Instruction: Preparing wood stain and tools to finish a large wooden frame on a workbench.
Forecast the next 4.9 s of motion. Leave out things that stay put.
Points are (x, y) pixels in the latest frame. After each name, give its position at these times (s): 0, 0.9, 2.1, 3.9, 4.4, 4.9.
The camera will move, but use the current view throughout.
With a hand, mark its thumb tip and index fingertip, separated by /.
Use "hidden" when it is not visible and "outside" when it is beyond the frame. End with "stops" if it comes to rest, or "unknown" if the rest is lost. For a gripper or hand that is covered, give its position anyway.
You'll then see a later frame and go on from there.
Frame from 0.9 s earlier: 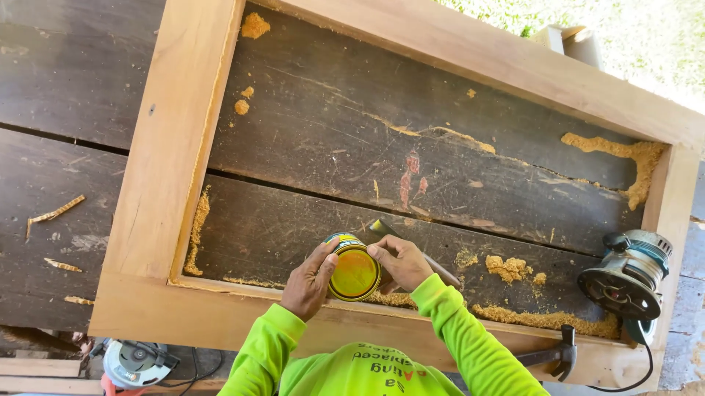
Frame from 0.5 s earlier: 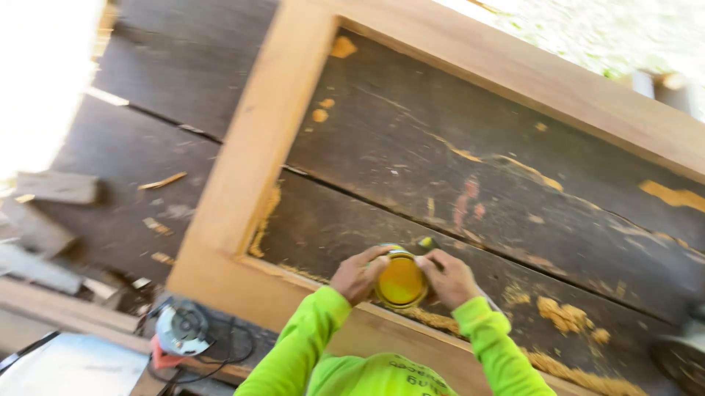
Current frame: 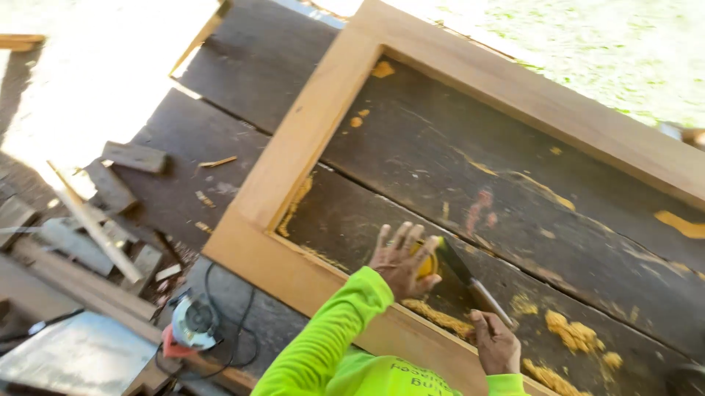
green and yellow can of wood stain: (422, 260) (384, 235) (199, 113) (191, 124) stops
wooden-handled chisel: (474, 285) (474, 285) (474, 285) (432, 280) (234, 217) (215, 124)
left hand: (439, 281)/(436, 238) (380, 255)/(380, 194) (221, 138)/(197, 83) (420, 294)/(439, 271) (262, 222)/(255, 190) (249, 146)/(253, 126)
right hand: (475, 313)/(475, 315) (502, 338)/(500, 336) (484, 344)/(495, 347) unknown

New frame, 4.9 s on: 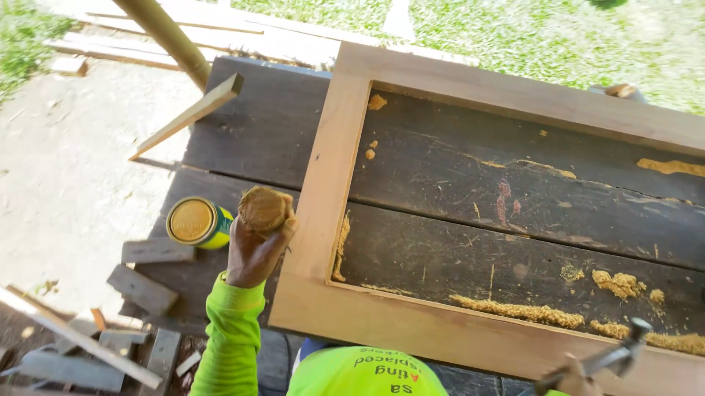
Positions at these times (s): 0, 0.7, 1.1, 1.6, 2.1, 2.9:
wooden-handled chisel: (262, 213) (402, 98) (420, 99) (423, 95) (423, 82) (426, 78)
claw hammer: (600, 358) (523, 306) (462, 274) (454, 264) (459, 269) (461, 270)
left hand: (292, 219)/(287, 200) (407, 105)/(409, 90) (424, 102)/(425, 90) (428, 96)/(424, 91) (428, 84)/(426, 79) (431, 80)/(429, 73)
right hand: (554, 353)/(551, 361) (485, 321)/(494, 319) (437, 295)/(444, 296) (431, 285)/(439, 286) (434, 294)/(443, 296) (435, 297)/(445, 297)

